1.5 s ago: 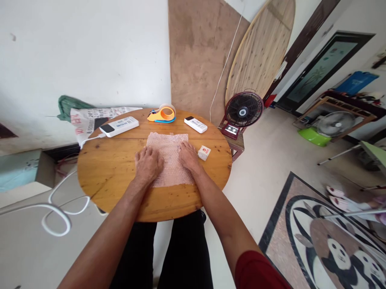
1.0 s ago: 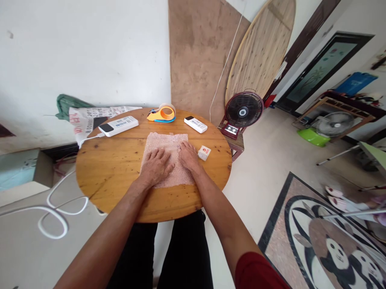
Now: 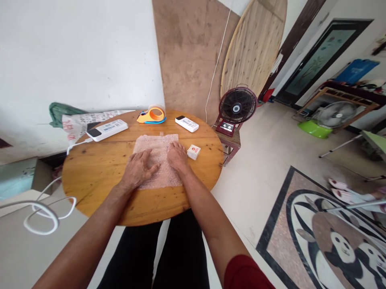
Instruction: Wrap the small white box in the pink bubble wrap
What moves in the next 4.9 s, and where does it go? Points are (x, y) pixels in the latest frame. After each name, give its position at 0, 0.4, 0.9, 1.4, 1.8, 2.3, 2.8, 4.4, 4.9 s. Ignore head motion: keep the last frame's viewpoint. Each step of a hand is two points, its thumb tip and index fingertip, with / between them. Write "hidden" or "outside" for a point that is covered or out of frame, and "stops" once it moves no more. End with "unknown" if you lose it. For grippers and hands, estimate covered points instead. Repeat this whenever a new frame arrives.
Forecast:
small white box: (194, 152) (194, 152) (194, 152) (194, 152) (194, 152) (194, 152) (194, 152) (140, 154) (161, 154)
left hand: (158, 164)/(152, 150) (157, 165)/(152, 151) (152, 166)/(152, 150) (154, 165)/(153, 151) (152, 166)/(153, 151) (152, 166)/(153, 151) (162, 167)/(161, 154) unknown
right hand: (170, 151)/(169, 147) (172, 152)/(169, 147) (173, 151)/(170, 145) (172, 151)/(169, 145) (173, 150)/(170, 145) (173, 151)/(169, 146) (173, 151)/(169, 146) (136, 159)/(139, 154) (158, 160)/(158, 149)

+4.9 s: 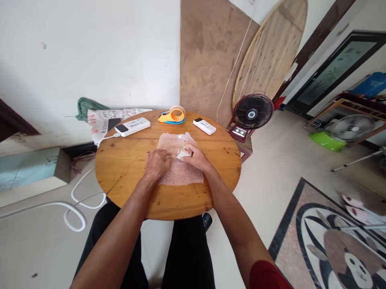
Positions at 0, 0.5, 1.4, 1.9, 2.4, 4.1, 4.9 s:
pink bubble wrap sheet: (179, 160) (179, 160) (179, 160) (179, 160) (179, 160) (179, 150) (178, 152)
left hand: (168, 159)/(171, 155) (161, 157)/(164, 153) (161, 158)/(166, 153) (161, 157)/(166, 153) (170, 176)/(173, 164) (177, 151)/(173, 152) (176, 153)/(174, 150)

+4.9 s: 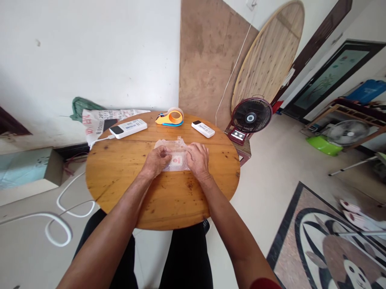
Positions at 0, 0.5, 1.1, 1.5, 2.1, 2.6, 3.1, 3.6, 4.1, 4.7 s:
left hand: (172, 157)/(171, 153) (170, 155)/(168, 153) (161, 160)/(149, 158) (161, 162)/(157, 165) unknown
right hand: (187, 154)/(185, 149) (173, 162)/(172, 161) (174, 163)/(172, 160) (173, 162)/(171, 160) (174, 164)/(172, 155) (177, 164)/(175, 148) (181, 163)/(176, 149) (194, 154)/(195, 147) (194, 153)/(192, 153) (193, 155)/(192, 152)

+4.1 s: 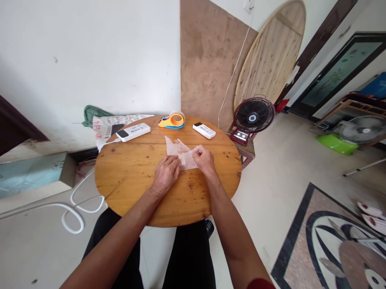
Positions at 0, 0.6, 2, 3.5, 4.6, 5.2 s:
right hand: (194, 154)/(193, 153) (194, 156)/(192, 153) (183, 158)/(183, 149) (183, 160)/(180, 156) (186, 162)/(178, 146) (187, 160)/(180, 143)

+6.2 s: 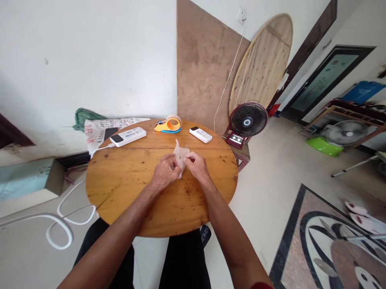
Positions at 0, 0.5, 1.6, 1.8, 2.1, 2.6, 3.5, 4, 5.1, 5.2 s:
left hand: (177, 168)/(177, 169) (176, 169)/(176, 171) (176, 169)/(178, 170) (176, 168)/(177, 169) (177, 165)/(176, 170) (175, 167)/(182, 160) (177, 169)/(181, 164) (177, 169)/(182, 166) (176, 166)/(169, 152) (177, 166)/(171, 151)
right hand: (186, 159)/(185, 161) (182, 156)/(184, 159) (182, 156)/(180, 156) (179, 157)/(179, 158) (179, 158)/(179, 158) (180, 158)/(179, 159) (179, 153)/(185, 157) (180, 153)/(184, 154) (178, 160)/(182, 158) (178, 160)/(182, 158)

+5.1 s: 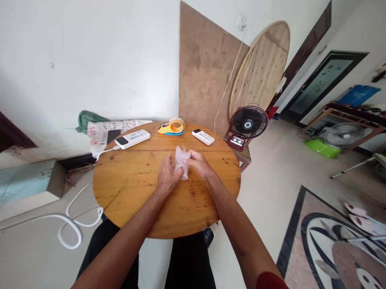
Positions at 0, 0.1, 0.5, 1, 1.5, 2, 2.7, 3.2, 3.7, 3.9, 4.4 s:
pink bubble wrap sheet: (181, 163) (180, 164) (181, 168) (180, 171) (180, 173) stops
left hand: (181, 168)/(174, 154) (182, 168)/(176, 153) (184, 167)/(179, 164) (182, 171)/(177, 167) (178, 176)/(176, 170) (174, 178)/(174, 175) (174, 180)/(184, 164) (181, 171)/(181, 167) (181, 173)/(182, 166) (180, 174)/(181, 167) (180, 171)/(181, 167)
right hand: (184, 162)/(187, 160) (184, 162)/(187, 160) (186, 167)/(188, 165) (185, 179)/(182, 172) (186, 177)/(184, 174) (186, 178)/(179, 172) (186, 178)/(178, 173) (183, 175)/(179, 166) (178, 179)/(179, 167) (179, 178)/(178, 167) (179, 174)/(177, 168)

